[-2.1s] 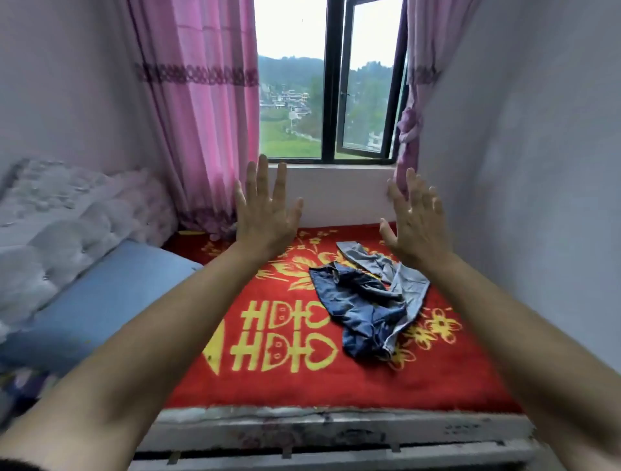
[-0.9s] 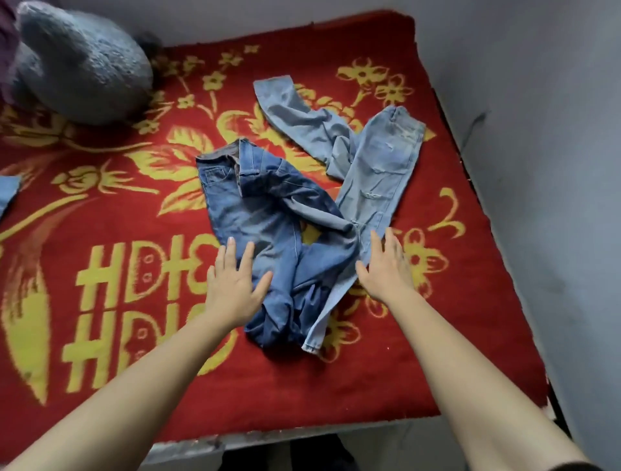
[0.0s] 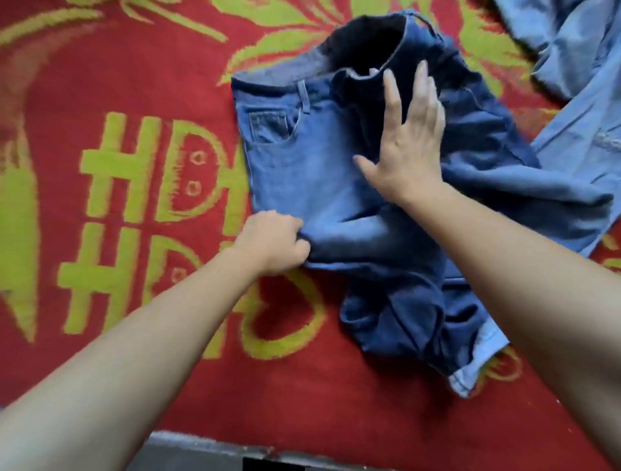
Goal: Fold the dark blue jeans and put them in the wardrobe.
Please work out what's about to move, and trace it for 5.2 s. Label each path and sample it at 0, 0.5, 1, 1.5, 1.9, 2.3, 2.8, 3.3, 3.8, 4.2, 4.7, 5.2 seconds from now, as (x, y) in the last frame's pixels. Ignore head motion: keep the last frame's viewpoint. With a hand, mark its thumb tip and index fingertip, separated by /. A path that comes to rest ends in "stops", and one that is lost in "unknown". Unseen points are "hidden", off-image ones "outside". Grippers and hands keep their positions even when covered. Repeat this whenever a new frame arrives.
dark blue jeans: (388, 218) (352, 248) (324, 224) (320, 214) (346, 234) (337, 250) outside hidden hidden hidden hidden hidden
left hand: (302, 238)/(290, 240) (211, 179)/(188, 151) (163, 184)/(154, 186) (126, 239)/(145, 239) (208, 169)/(242, 146) (177, 194)/(179, 181) outside unknown
right hand: (359, 157)/(394, 75) (321, 196)/(319, 139) (298, 124)/(297, 56) (161, 246)/(239, 188) (250, 303)/(236, 259) (223, 335)/(238, 289) outside unknown

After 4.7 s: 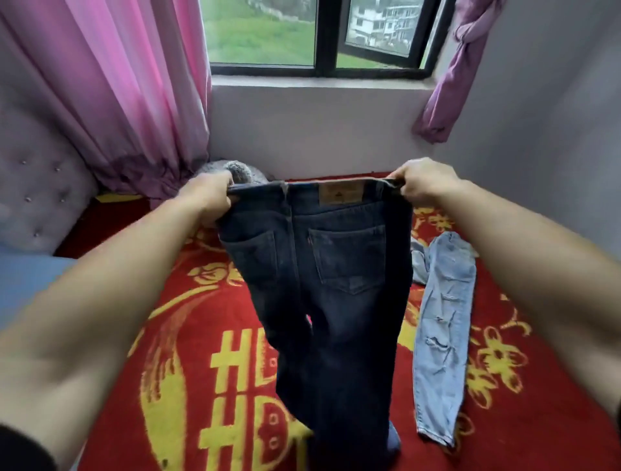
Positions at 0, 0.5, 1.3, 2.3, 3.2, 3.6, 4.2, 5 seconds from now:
dark blue jeans: (325, 291) (333, 23) (348, 386) (343, 430) (336, 437) (335, 427) (339, 421) (383, 418)
left hand: (232, 199)/(230, 194) outside outside outside (284, 433)/(271, 436) (275, 392)/(267, 392) (286, 363)/(277, 364) (408, 402)/(402, 386)
right hand: (399, 188)/(383, 183) outside (426, 433)/(415, 424) outside outside outside outside outside

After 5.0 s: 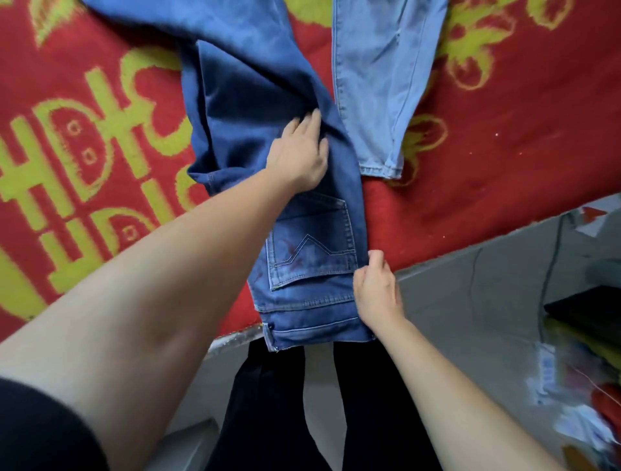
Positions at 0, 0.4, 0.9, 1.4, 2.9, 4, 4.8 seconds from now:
dark blue jeans: (286, 180) (263, 129) (242, 132) (228, 110) (223, 26) (238, 94) (246, 151)
left hand: (324, 139)/(317, 114) (223, 107)/(184, 100) (170, 121)/(176, 118) (164, 61)/(171, 81) outside outside/(144, 18) (254, 257)/(250, 268)
right hand: (365, 268)/(368, 260) (332, 179)/(332, 160) (253, 150)/(254, 128) outside outside outside (314, 232)/(342, 240)

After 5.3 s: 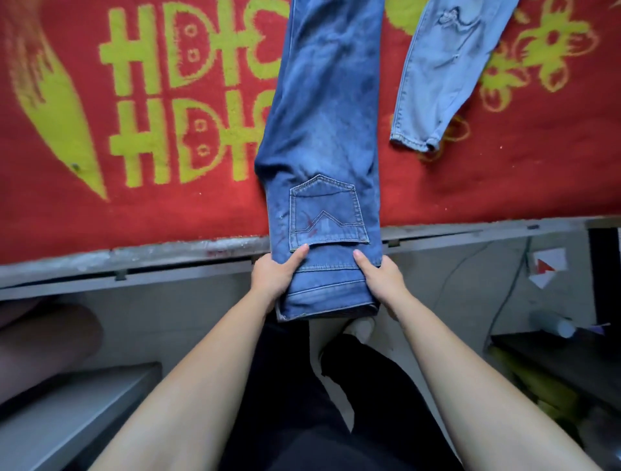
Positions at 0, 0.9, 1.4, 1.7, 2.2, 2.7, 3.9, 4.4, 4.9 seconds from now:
dark blue jeans: (325, 146) (332, 123) (331, 131) (334, 138) (333, 134) (332, 129) (330, 90) (328, 95) (328, 106)
left hand: (306, 246)/(297, 258) (278, 109)/(286, 124) (304, 149)/(309, 115) (312, 137)/(324, 129) (319, 33)/(310, 17) (304, 120)/(314, 131) (307, 124)/(305, 129) outside outside
right hand: (352, 252)/(358, 262) (381, 134)/(376, 149) (350, 162)/(364, 141) (345, 228)/(336, 180) (349, 222)/(336, 191) (346, 184)/(335, 172) (356, 90)/(377, 69) outside outside

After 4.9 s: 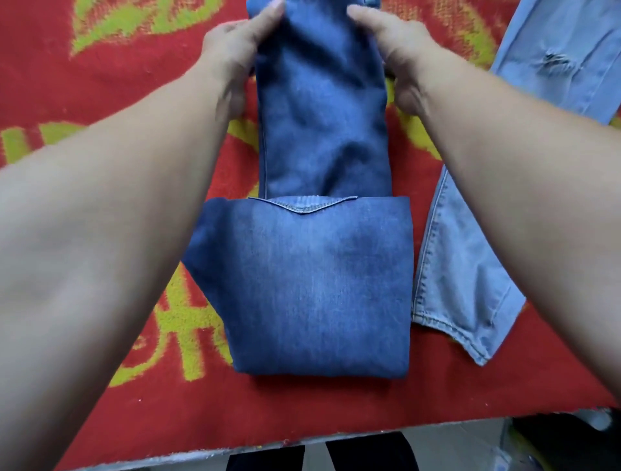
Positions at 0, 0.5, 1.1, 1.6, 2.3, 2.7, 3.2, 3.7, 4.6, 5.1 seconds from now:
dark blue jeans: (315, 238) (314, 235) (302, 284) (309, 299) (317, 380) hidden hidden hidden hidden hidden
left hand: (289, 15)/(280, 35) (293, 49)/(293, 14) (285, 399)/(294, 328) (286, 273)/(280, 170) (261, 401)/(270, 360) unknown
right hand: (346, 23)/(351, 34) (377, 47)/(379, 25) (376, 411)/(358, 353) (340, 269)/(352, 172) (383, 394)/(357, 346) unknown

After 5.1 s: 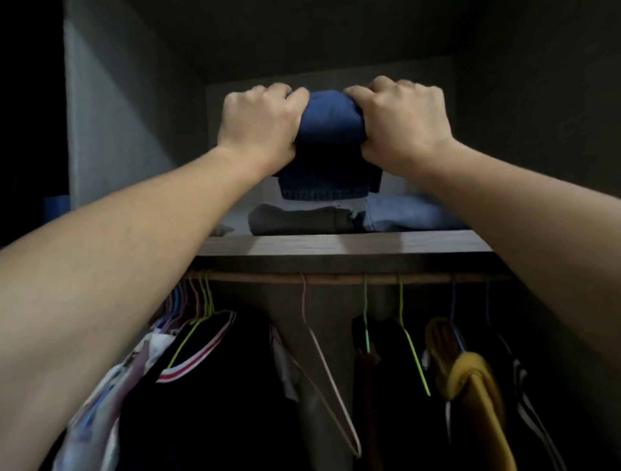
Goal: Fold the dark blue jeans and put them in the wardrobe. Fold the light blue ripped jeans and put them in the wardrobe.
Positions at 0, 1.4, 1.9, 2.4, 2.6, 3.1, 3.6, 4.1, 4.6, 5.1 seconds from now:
dark blue jeans: (328, 144) (312, 193) (319, 189) (319, 189) (319, 189) hidden hidden hidden hidden hidden
left hand: (283, 133)/(292, 100) (280, 167)/(280, 168) (304, 188)/(296, 163) (296, 318)/(290, 278) (327, 421)/(316, 355) unknown
right hand: (362, 132)/(353, 87) (329, 185)/(329, 171) (393, 198)/(400, 181) (429, 356)/(453, 296) outside/(530, 456) unknown

